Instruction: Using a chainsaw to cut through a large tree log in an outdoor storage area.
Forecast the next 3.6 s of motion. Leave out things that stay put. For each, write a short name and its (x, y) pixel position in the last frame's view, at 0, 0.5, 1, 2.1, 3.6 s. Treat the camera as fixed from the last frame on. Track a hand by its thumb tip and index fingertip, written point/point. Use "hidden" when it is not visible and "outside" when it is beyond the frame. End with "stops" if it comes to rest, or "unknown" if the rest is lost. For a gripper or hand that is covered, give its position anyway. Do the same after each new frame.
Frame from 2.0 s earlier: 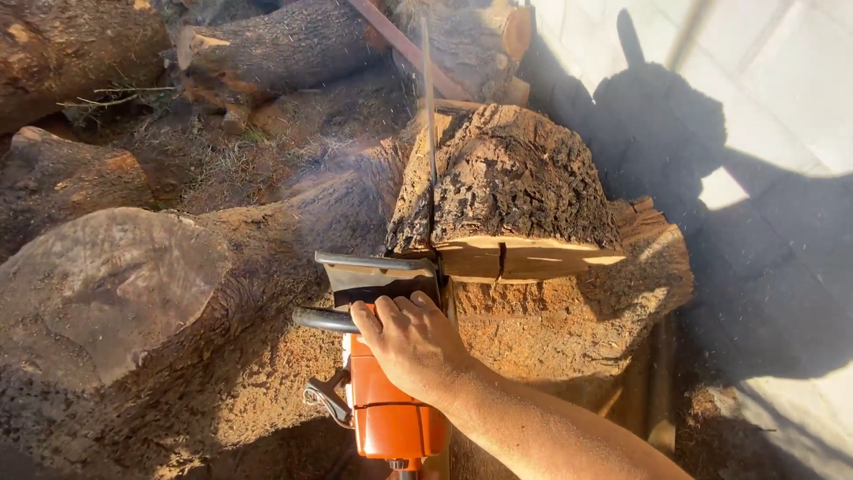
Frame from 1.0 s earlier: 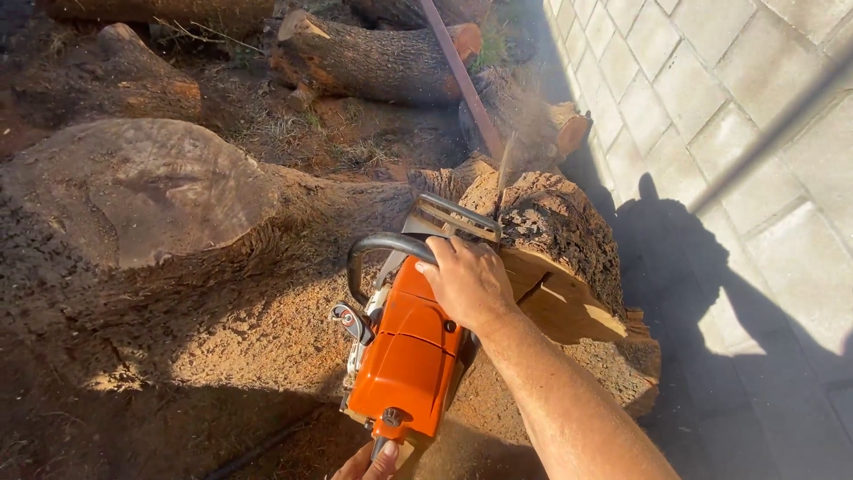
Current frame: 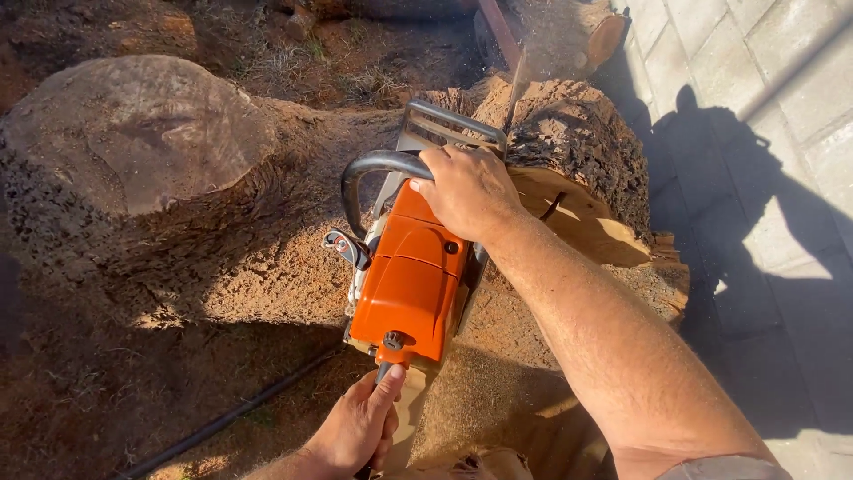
orange chainsaw: (421, 240) (421, 237) (422, 237) (411, 266) (395, 288)
left hand: (400, 360)/(391, 404) (403, 360)/(393, 401) (405, 358)/(401, 399) (420, 364)/(375, 376) (397, 390)/(387, 397)
right hand: (416, 185)/(422, 168) (416, 183)/(415, 143) (416, 181)/(418, 142) (424, 231)/(402, 187) (410, 278)/(379, 234)

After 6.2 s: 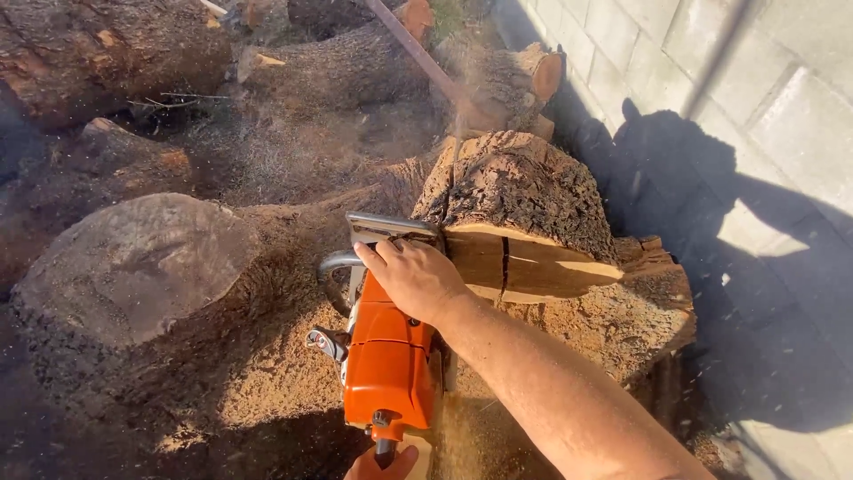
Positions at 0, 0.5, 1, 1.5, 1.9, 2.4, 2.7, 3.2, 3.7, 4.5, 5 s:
orange chainsaw: (393, 311) (394, 309) (393, 308) (392, 332) (393, 337) (396, 346) (396, 347) (389, 335) (391, 325) (390, 316) (388, 315)
right hand: (400, 283)/(355, 244) (402, 284)/(355, 242) (402, 276)/(355, 243) (401, 307)/(355, 272) (401, 312)/(355, 281) (402, 328)/(353, 301) (401, 328)/(353, 306) (395, 311)/(351, 284) (403, 295)/(355, 266) (399, 288)/(356, 257) (395, 280)/(357, 256)

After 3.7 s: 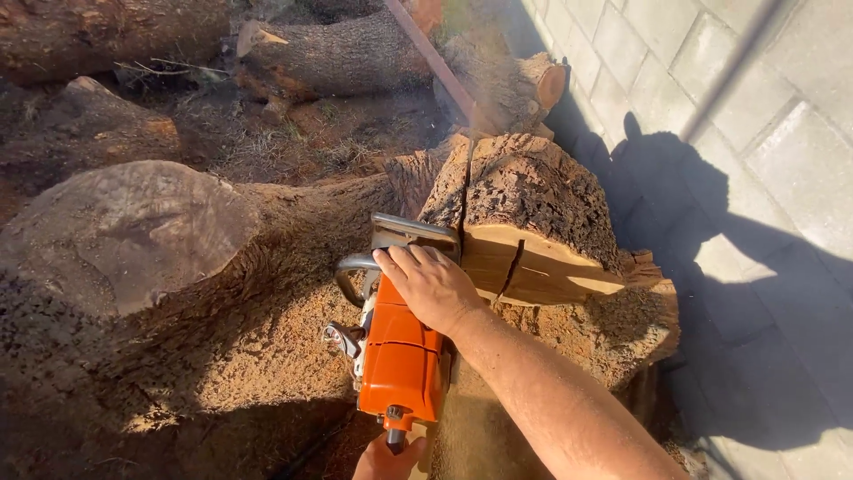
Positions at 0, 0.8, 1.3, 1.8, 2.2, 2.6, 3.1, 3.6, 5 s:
orange chainsaw: (407, 313) (406, 304) (406, 303) (399, 303) (397, 303) (396, 301) (399, 304) (396, 305) (403, 334)
right hand: (423, 284)/(380, 250) (419, 276)/(381, 241) (417, 268)/(381, 240) (401, 263)/(377, 240) (398, 263)/(377, 239) (398, 263)/(377, 238) (403, 259)/(380, 236) (401, 266)/(379, 239) (411, 317)/(378, 285)

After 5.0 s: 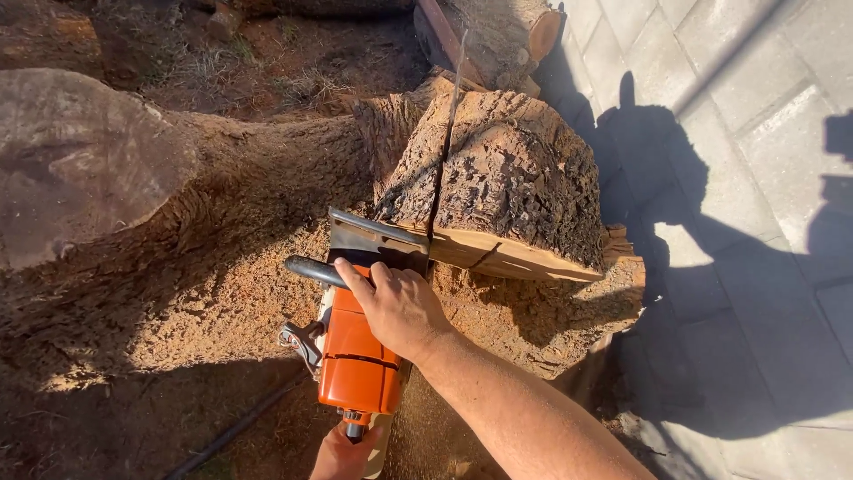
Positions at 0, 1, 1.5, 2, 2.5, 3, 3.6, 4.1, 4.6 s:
orange chainsaw: (369, 312) (366, 325) (366, 323) (366, 322) (374, 308) (377, 301) (379, 297) stops
left hand: (380, 425)/(361, 440) (382, 421)/(374, 421) (382, 419)/(373, 420) (386, 416)/(376, 419) (388, 418)/(367, 435) stops
right hand: (380, 296)/(342, 260) (377, 312)/(332, 279) (375, 311)/(331, 282) (379, 310)/(336, 278) (386, 289)/(349, 252) (391, 283)/(353, 235) (397, 268)/(361, 225) (391, 274)/(356, 225) (391, 265)/(350, 241)

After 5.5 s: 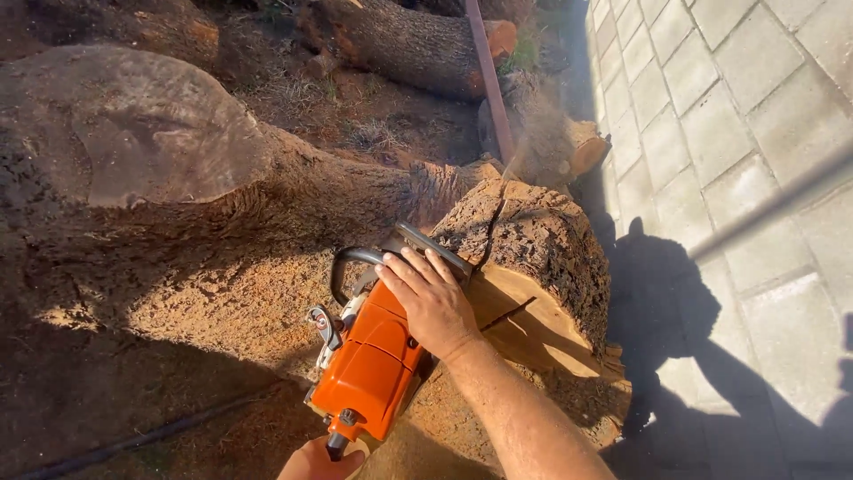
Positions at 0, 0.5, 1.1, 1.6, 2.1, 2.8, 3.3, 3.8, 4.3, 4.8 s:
orange chainsaw: (388, 324) (388, 323) (383, 321) (380, 319) (370, 339) (373, 342) (366, 345) (364, 355) (371, 340) (374, 336)
left hand: (362, 451)/(336, 462) (365, 454)/(341, 463) (362, 456)/(338, 468) (362, 455)/(340, 470) (345, 462)/(333, 471) (354, 447)/(330, 461) (349, 444)/(336, 451) (350, 442)/(342, 447) (354, 445)/(331, 457) (355, 449)/(330, 461)
right hand: (416, 295)/(377, 267) (414, 291)/(376, 264) (413, 288)/(379, 262) (413, 284)/(379, 261) (401, 311)/(364, 284) (387, 323)/(360, 300) (376, 338)/(350, 316) (371, 341)/(346, 321) (384, 322)/(358, 301) (397, 317)/(370, 287)

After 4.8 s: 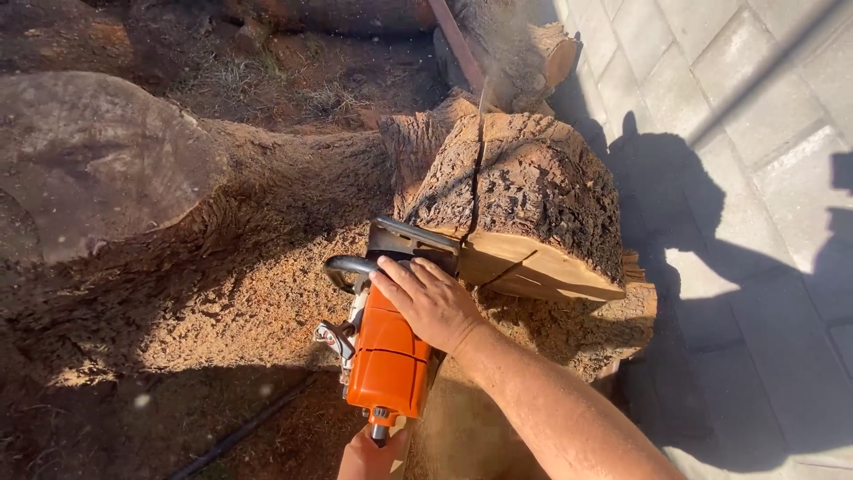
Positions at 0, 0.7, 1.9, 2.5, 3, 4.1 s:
orange chainsaw: (393, 317) (403, 308) (407, 304) (408, 302) (408, 303) (396, 319)
right hand: (412, 293)/(375, 272) (422, 280)/(384, 257) (422, 274)/(388, 254) (422, 272)/(388, 253) (422, 272)/(389, 250) (405, 308)/(375, 283)

